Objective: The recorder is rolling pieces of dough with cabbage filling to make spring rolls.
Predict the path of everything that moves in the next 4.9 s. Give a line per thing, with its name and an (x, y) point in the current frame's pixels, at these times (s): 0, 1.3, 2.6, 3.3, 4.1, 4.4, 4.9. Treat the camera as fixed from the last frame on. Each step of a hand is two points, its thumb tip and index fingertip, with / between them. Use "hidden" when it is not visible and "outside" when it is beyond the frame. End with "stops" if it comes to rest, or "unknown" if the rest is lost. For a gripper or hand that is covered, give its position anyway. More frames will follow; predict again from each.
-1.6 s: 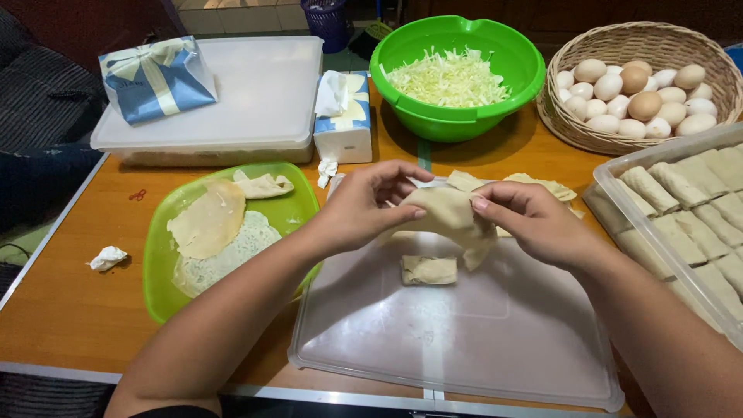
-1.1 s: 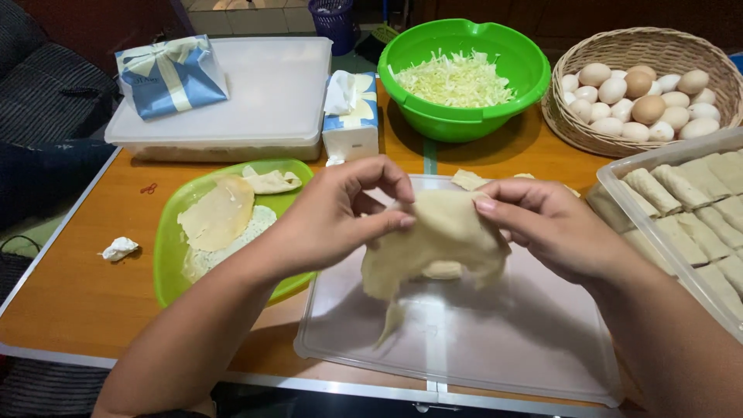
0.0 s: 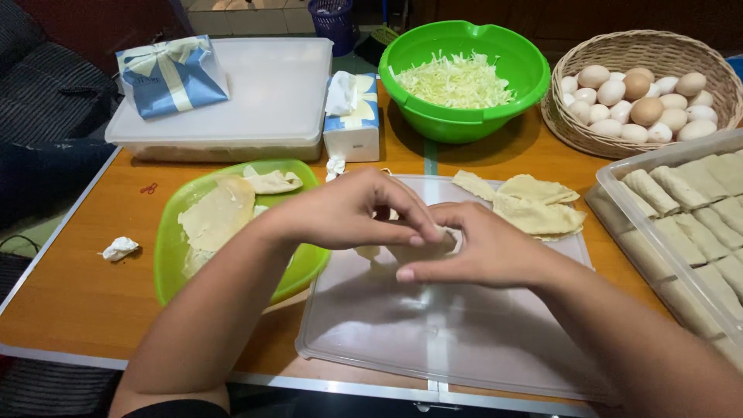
thin round dough wrapper: (424, 246) (543, 222) (577, 203) (417, 264) (387, 333) (447, 303) (442, 335)
small filled spring roll: (437, 267) (437, 267) (437, 267) (434, 267) (431, 267) (491, 216) (462, 242)
left hand: (415, 247)/(432, 240) (448, 205)/(453, 222) (502, 190)/(500, 190) (409, 253)/(426, 237) (384, 321)/(413, 316) (449, 298)/(480, 290) (442, 310)/(481, 311)
right hand: (409, 277)/(402, 239) (565, 194)/(537, 193) (610, 186)/(584, 172) (489, 280)/(466, 242) (436, 285)/(431, 261) (494, 232)/(487, 214) (463, 258)/(460, 231)

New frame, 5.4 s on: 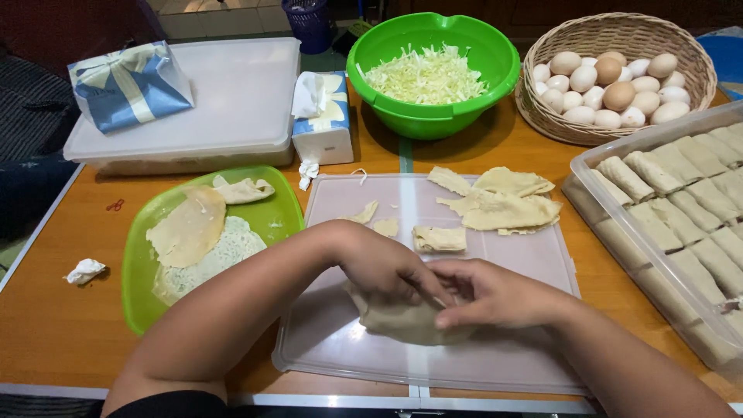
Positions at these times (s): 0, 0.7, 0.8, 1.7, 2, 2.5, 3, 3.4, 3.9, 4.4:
thin round dough wrapper: (409, 318) (399, 303) (400, 305) (398, 298) (398, 298) (398, 298) (398, 298) (379, 280) (384, 283) (385, 278)
small filled spring roll: (440, 239) (440, 239) (440, 239) (432, 239) (425, 255) (396, 300) (398, 306) (395, 302) (388, 310) (386, 309)
left hand: (415, 308)/(446, 313) (388, 283)/(402, 265) (389, 283)/(402, 264) (345, 300)/(358, 291) (359, 345)/(347, 332) (360, 322)/(369, 312) (356, 334)/(370, 321) (356, 333)/(371, 319) (364, 328)/(374, 314) (369, 322)/(372, 309)
right hand: (437, 324)/(406, 270) (433, 290)/(425, 279) (438, 287)/(432, 274) (436, 260)/(427, 226) (427, 261)/(416, 234) (390, 311)/(376, 304) (399, 317)/(396, 307) (400, 317)/(395, 280) (407, 346)/(391, 300) (398, 326)/(390, 296)

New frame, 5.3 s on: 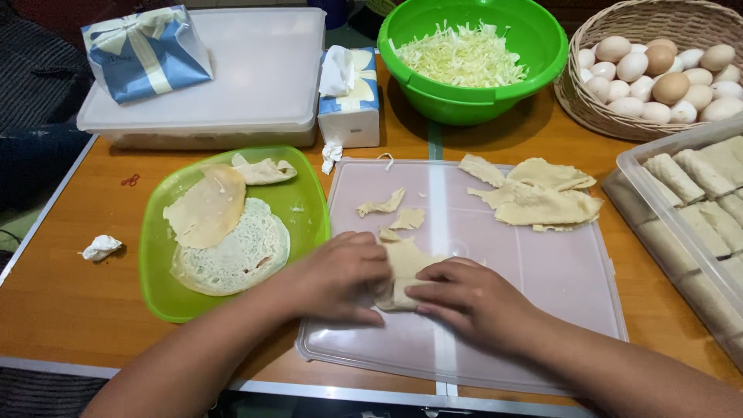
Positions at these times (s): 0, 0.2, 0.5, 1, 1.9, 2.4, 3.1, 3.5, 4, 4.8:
thin round dough wrapper: (406, 269) (400, 270) (401, 269) (412, 270) (423, 275) (439, 284) (424, 280) stops
small filled spring roll: (409, 294) (409, 294) (409, 295) (415, 295) (430, 295) (432, 297) (430, 297) (425, 298) (425, 294) (419, 284)
left hand: (382, 318)/(376, 288) (365, 306)/(364, 289) (370, 299)/(369, 296) (381, 300)/(394, 289) (407, 321)/(415, 301) (412, 313)/(414, 302) (412, 313)/(409, 299) (412, 314)/(402, 293) (406, 314)/(398, 294) (405, 285)/(399, 275)
right hand: (421, 313)/(412, 291) (420, 313)/(406, 293) (422, 316)/(405, 298) (422, 315)/(407, 297) (440, 305)/(442, 274) (467, 286)/(490, 296) (439, 291)/(441, 281) (449, 344)/(428, 300) (441, 316)/(423, 283) (443, 284)/(435, 273)

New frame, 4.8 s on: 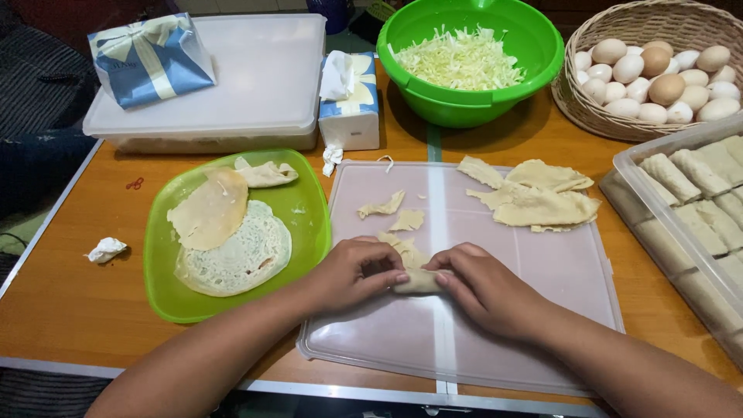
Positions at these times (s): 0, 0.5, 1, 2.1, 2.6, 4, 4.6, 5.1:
thin round dough wrapper: (418, 276) (417, 264) (415, 260) (407, 262) (408, 254) (438, 262) (445, 263) (452, 243)
left hand: (404, 282)/(399, 273) (400, 251)/(398, 245) (382, 243)/(393, 226) (384, 268)/(401, 234) (389, 262)/(400, 232) (403, 272)/(411, 236) (403, 274)/(412, 241) (398, 256)/(401, 236)
right hand: (442, 281)/(433, 271) (433, 249)/(431, 229) (419, 282)/(410, 245) (414, 285)/(405, 246) (414, 267)/(405, 238) (421, 257)/(408, 258) (426, 252)/(415, 256) (439, 224)/(425, 226)

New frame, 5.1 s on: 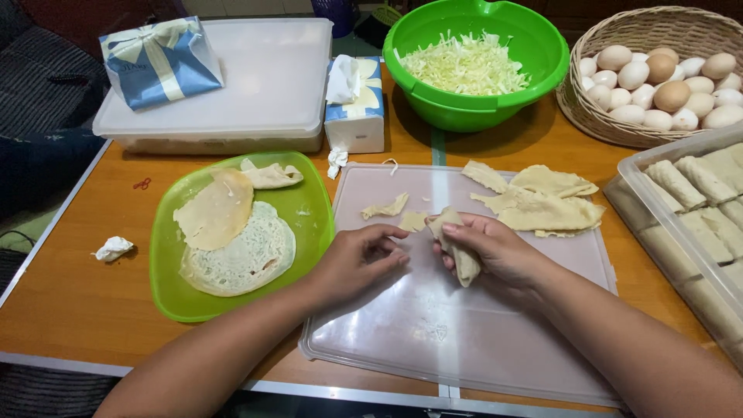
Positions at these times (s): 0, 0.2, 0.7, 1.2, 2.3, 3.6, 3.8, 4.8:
thin round dough wrapper: (457, 247) (453, 247) (435, 277) (435, 287) (427, 257) (417, 261) (505, 188) outside
left hand: (404, 260)/(407, 239) (396, 256)/(399, 244) (408, 302)/(427, 241) (411, 298)/(429, 266) (410, 265)/(422, 238) (388, 255)/(390, 220) (379, 252)/(388, 236) (388, 254)/(389, 224)
right hand: (445, 228)/(431, 229) (453, 219)/(431, 229) (441, 259)/(415, 234) (435, 271)/(409, 251) (441, 234)/(420, 229) (435, 259)/(412, 246) (548, 188)/(518, 190) (722, 147)/(713, 155)

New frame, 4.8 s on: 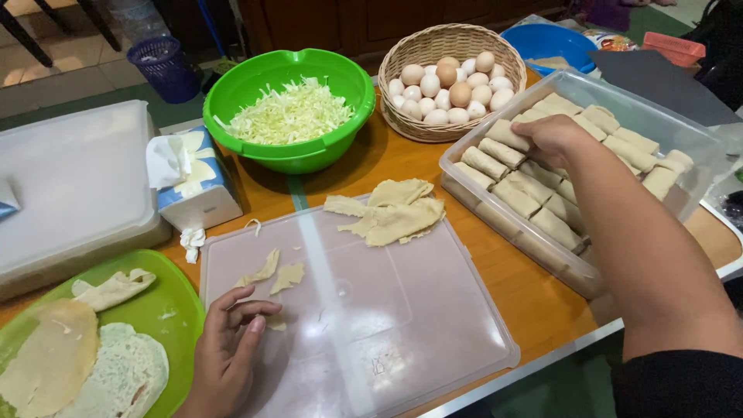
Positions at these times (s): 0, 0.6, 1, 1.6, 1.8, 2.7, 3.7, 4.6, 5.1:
squarish dough scrap: (288, 278) (288, 278) (274, 286) (285, 268) (295, 245) hidden hidden hidden hidden
narrow dough strip: (260, 271) (260, 271) (260, 271) (260, 271) (260, 271) (260, 271) (267, 317) (259, 315) (265, 318)
small dough scrap: (276, 322) (276, 322) (276, 322) (276, 322) (276, 322) (276, 322) (264, 327) (259, 323) (264, 341)
left hand: (259, 325)/(252, 291) (205, 337)/(188, 293) (236, 328)/(232, 293) (237, 327)/(237, 305) (239, 322)/(241, 307) (251, 331)/(251, 322) (239, 322)/(237, 307) (232, 339)/(231, 304) (226, 343)/(229, 326)
right hand: (513, 124)/(512, 131) (481, 118)/(488, 110) (293, 292)/(267, 275) (280, 267)/(271, 248) (293, 243)/(289, 235) (282, 270)/(276, 264) (268, 326)/(243, 302) (266, 330)/(244, 274) (259, 337)/(252, 267)

